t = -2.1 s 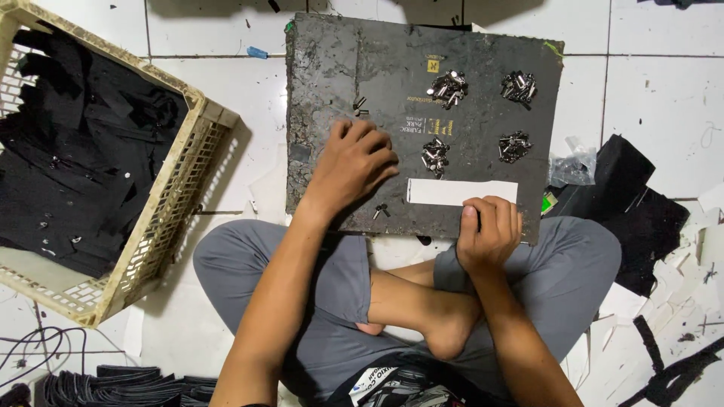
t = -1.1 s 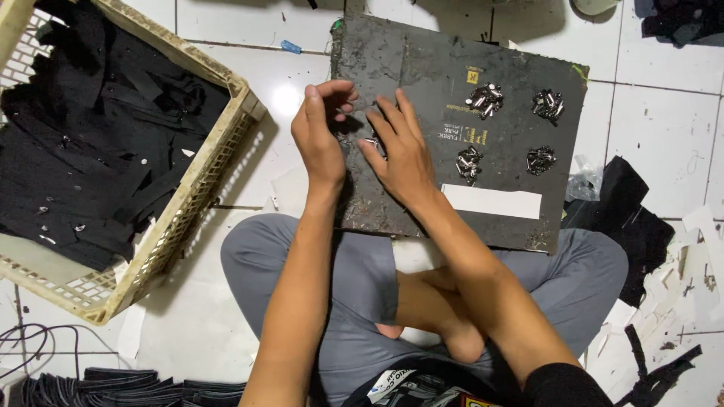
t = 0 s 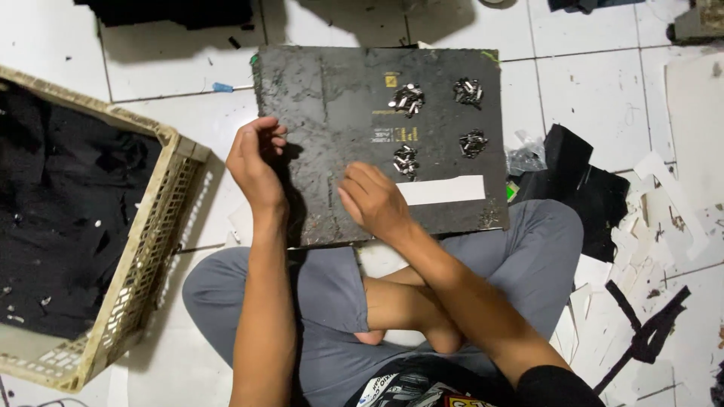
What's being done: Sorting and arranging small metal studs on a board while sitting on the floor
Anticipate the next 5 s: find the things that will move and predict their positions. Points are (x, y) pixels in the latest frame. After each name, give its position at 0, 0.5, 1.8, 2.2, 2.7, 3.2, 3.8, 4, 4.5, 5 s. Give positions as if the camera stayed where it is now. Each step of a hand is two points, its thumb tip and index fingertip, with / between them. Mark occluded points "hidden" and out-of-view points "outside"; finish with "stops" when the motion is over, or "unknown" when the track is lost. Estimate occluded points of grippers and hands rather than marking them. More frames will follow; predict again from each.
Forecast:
pile of small metal studs: (405, 159) (405, 159) (405, 159) (436, 157) (431, 162) (387, 147) (404, 146) stops
left hand: (251, 128)/(276, 121) (268, 131)/(288, 130) (399, 122)/(393, 90) (407, 139)/(419, 124) (420, 166)/(418, 126) (227, 194)/(252, 152) (247, 197)/(251, 193) (243, 185)/(247, 176) (325, 188)/(332, 185) (358, 185)/(376, 171)
right hand: (335, 192)/(339, 186) (379, 169)/(382, 164) (448, 104)/(455, 82) (420, 135)/(413, 122) (396, 182)/(408, 134) (365, 172)/(372, 136) (410, 160)/(407, 151) (408, 208)/(404, 205) (366, 269)/(369, 245) (409, 240)/(394, 226)

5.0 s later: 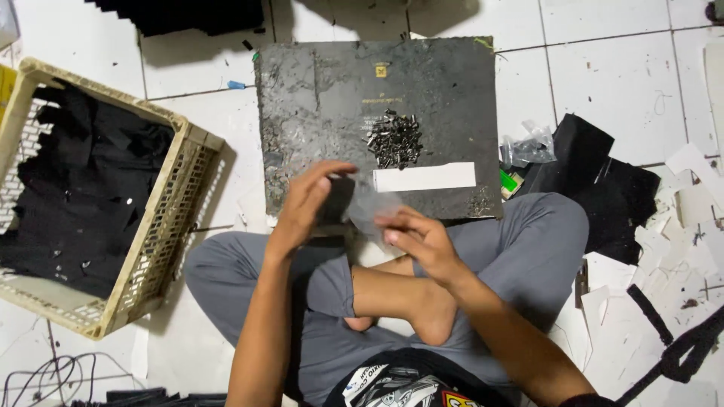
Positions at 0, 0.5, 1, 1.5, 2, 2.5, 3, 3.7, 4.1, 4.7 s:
small clear plastic bag: (369, 206) (308, 131) (353, 158) (366, 171) (358, 168) (355, 163) (353, 157) stops
left hand: (327, 178)/(352, 167) (343, 133)/(325, 133) (363, 173)/(349, 163) (374, 182)/(375, 147) (377, 175)/(367, 155) (372, 164)/(360, 144) (370, 161)/(358, 139) (375, 170)/(360, 142) (372, 163)/(357, 142) (372, 165)/(360, 135)
right hand: (388, 236)/(377, 222) (410, 167)/(406, 160) (372, 172)/(370, 163) (377, 183)/(371, 171) (365, 193)/(361, 180) (415, 165)/(411, 151) (399, 162)/(396, 152) (379, 149)/(372, 138) (393, 136)/(380, 126) (392, 170)/(388, 150)

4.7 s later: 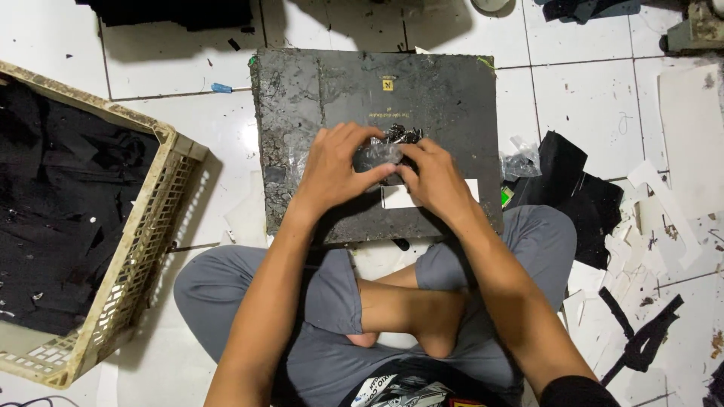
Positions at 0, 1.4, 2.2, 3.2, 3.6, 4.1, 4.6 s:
small clear plastic bag: (374, 156) (381, 151) (373, 128) (378, 137) stops
left hand: (394, 168)/(382, 137) (380, 136)/(378, 137) (358, 120)/(362, 122) (352, 122)/(356, 127) (359, 125)/(362, 127) stops
right hand: (402, 172)/(398, 152) (409, 146)/(406, 134) (400, 122)/(400, 125) (406, 162)/(402, 154) (423, 136)/(419, 117) (399, 127)/(387, 108) (433, 110)/(406, 96)

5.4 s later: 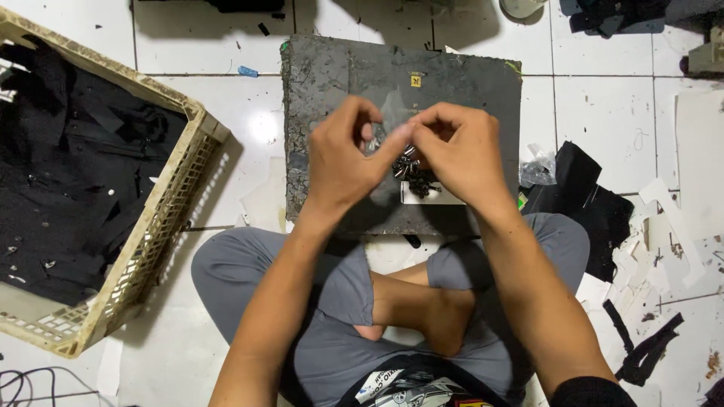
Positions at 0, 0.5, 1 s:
small clear plastic bag: (390, 122) (401, 127) (395, 142)
left hand: (405, 126)/(376, 120) (381, 134)/(384, 133) (369, 128)/(373, 115)
right hand: (417, 134)/(409, 131) (433, 124)/(425, 124) (420, 128)/(416, 114)

